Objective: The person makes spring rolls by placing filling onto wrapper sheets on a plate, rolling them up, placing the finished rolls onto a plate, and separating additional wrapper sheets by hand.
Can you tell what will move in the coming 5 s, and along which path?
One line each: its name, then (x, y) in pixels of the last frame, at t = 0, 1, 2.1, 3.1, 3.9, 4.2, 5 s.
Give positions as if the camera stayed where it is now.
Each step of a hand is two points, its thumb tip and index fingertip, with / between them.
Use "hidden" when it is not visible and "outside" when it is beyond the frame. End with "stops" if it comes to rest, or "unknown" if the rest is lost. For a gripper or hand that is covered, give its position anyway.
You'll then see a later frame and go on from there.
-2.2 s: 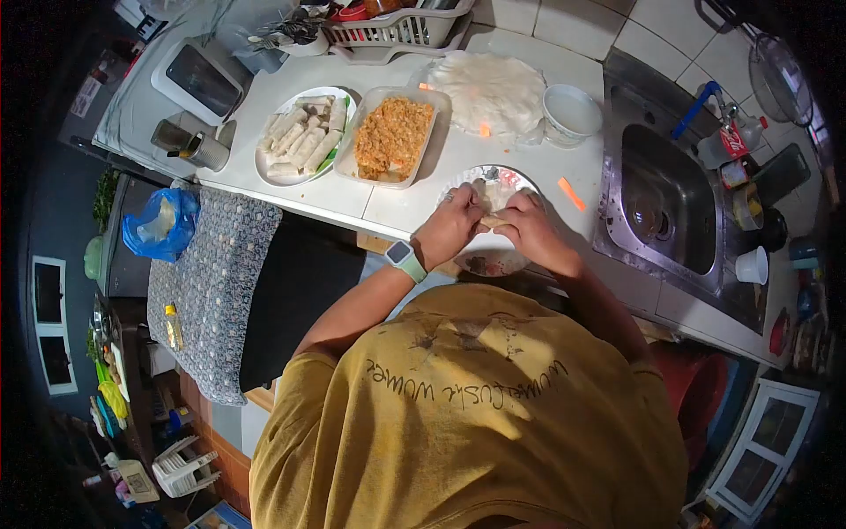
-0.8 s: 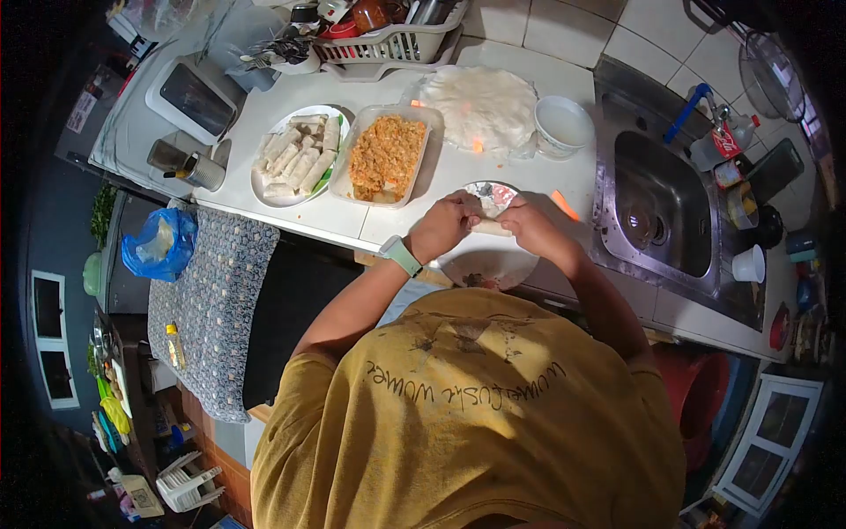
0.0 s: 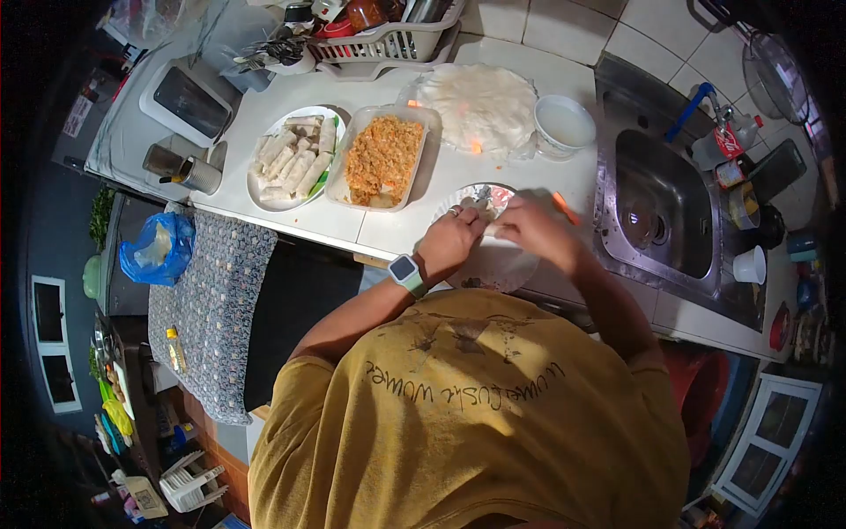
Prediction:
spring roll: (486, 226) (484, 224) (493, 224) (489, 220) (486, 224) (458, 229) (281, 165)
left hand: (475, 235)/(482, 224) (474, 256)/(486, 228) (478, 237)/(490, 215) (477, 230)/(486, 207) (464, 216)/(470, 220) (467, 236)/(465, 220) (277, 176)/(281, 160)
right hand: (503, 237)/(501, 225) (496, 217)/(484, 182) (499, 239)/(499, 221) (504, 230)/(497, 219) (495, 230)/(486, 214) (474, 222)/(467, 210) (312, 167)/(305, 158)

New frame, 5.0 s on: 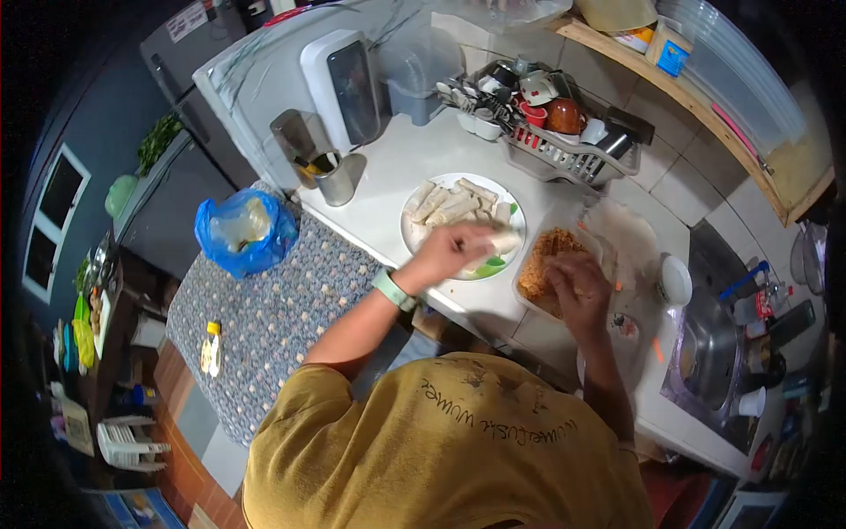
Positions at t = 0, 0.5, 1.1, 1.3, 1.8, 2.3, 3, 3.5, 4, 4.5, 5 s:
spring roll: (497, 242) (429, 192) stops
spring roll wrapper sheet: hidden hidden hidden hidden (658, 274) (622, 355) (604, 349) (627, 348) (554, 330) (591, 343) (648, 332)
clear plastic sheet with orange sticker: (619, 249) (619, 249) (614, 235) (618, 242) (646, 261) (616, 351) (601, 348) (676, 338) (679, 300) (613, 236) (615, 233)
left hand: (490, 251)/(492, 234) (428, 198)/(423, 186) (490, 264)/(479, 243) (524, 297)/(514, 273) (629, 289)/(609, 282) (603, 351)/(597, 351) (592, 354)/(581, 321) (616, 340)/(613, 324) (556, 297)/(552, 294) (605, 314)/(600, 307) (625, 316)/(622, 307)
right hand: (553, 271)/(554, 261) (611, 273)/(621, 253) (622, 255)/(622, 256) (647, 227)/(648, 227) (673, 240)/(668, 235) (636, 336)/(647, 322) (632, 340)/(624, 337) (711, 331)/(715, 317) (714, 274)/(712, 263) (653, 240)/(668, 225) (650, 331)/(644, 319)

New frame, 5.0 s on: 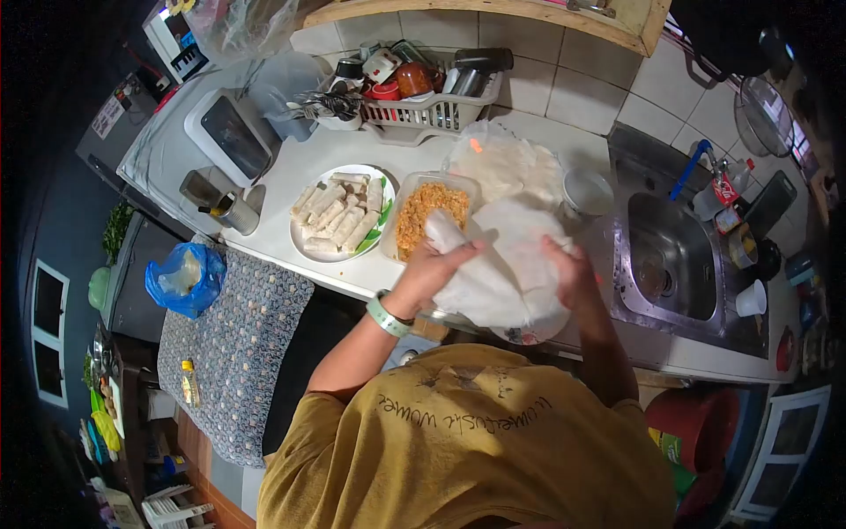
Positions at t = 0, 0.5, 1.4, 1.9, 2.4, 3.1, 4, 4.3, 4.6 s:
spring roll wrapper sheet: (526, 251) (575, 268) (519, 291) (519, 291) (519, 291) (519, 291) (519, 291) (519, 291) (526, 288)
spring roll wrapper sheet: (469, 275) (456, 165) (518, 177) stops
portion of orange filling: hidden hidden hidden hidden (422, 235) (520, 305) (530, 304) stops
left hand: (476, 241)/(477, 233) (469, 133)/(471, 135) (390, 230)/(391, 201) (392, 226)/(389, 202) (389, 222)/(387, 202) (522, 313)/(518, 299) (523, 318)/(517, 310) (527, 314)/(524, 300) (514, 317)/(518, 296)
right hand: (540, 250)/(532, 240) (587, 275)/(589, 249) (459, 244)/(447, 236) (423, 258)/(424, 256) (425, 247)/(421, 233) (525, 316)/(524, 306) (546, 301)/(540, 295) (540, 304)/(535, 297) (547, 319)/(542, 311)

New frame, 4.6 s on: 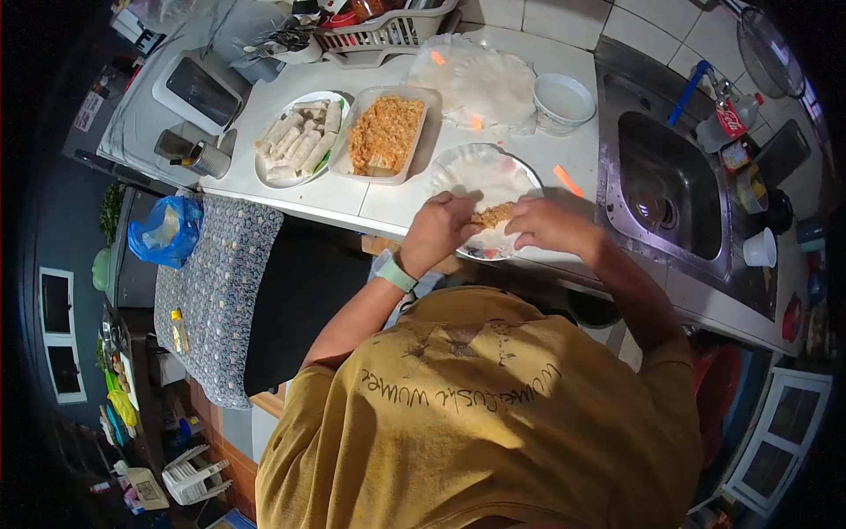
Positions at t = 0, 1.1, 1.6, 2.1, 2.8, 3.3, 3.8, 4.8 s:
left hand: (474, 230)/(477, 206) (483, 235)/(484, 223) (501, 235)/(509, 204) (507, 229)/(511, 206) (440, 205)/(438, 196) (449, 192)/(441, 177) (466, 209)/(464, 179) (490, 254)/(505, 216)
right hand: (515, 233)/(508, 224) (509, 232)/(512, 222) (518, 202)/(517, 175) (525, 207)/(526, 201) (480, 252)/(486, 221) (480, 231)/(477, 208) (477, 221)/(480, 213) (486, 179)/(486, 180)

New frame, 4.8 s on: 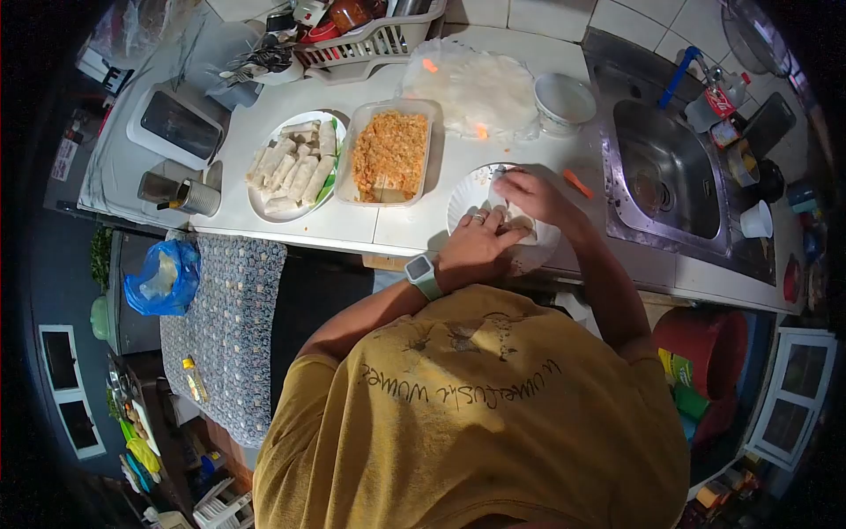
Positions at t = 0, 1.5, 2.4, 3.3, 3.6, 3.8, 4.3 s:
left hand: (513, 268)/(525, 228) (502, 228)/(505, 215) (500, 244)/(502, 217) (497, 220)/(498, 208) (495, 215)/(491, 205) (498, 226)/(502, 209) (497, 218)/(497, 207)
right hand: (501, 192)/(500, 191) (518, 230)/(518, 214) (516, 243)/(513, 221) (518, 217)/(514, 213) (522, 224)/(518, 212) stops

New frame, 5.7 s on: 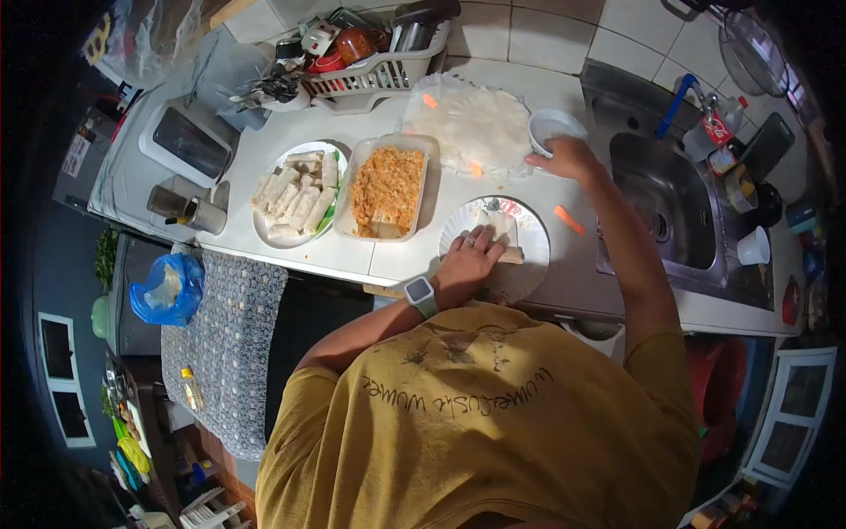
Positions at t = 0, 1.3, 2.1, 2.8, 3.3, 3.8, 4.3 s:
left hand: (490, 272)/(501, 240) (485, 262)/(498, 245) (487, 243)/(491, 227) (481, 251)/(483, 236) (479, 251)/(482, 237) (478, 250)/(480, 233) (476, 233)/(481, 227)
right hand: (529, 164)/(551, 155) (509, 242)/(507, 214) (513, 241)/(512, 238) (511, 254)/(508, 245) (509, 256)/(508, 242) (508, 257)/(502, 243) (502, 253)/(488, 222)

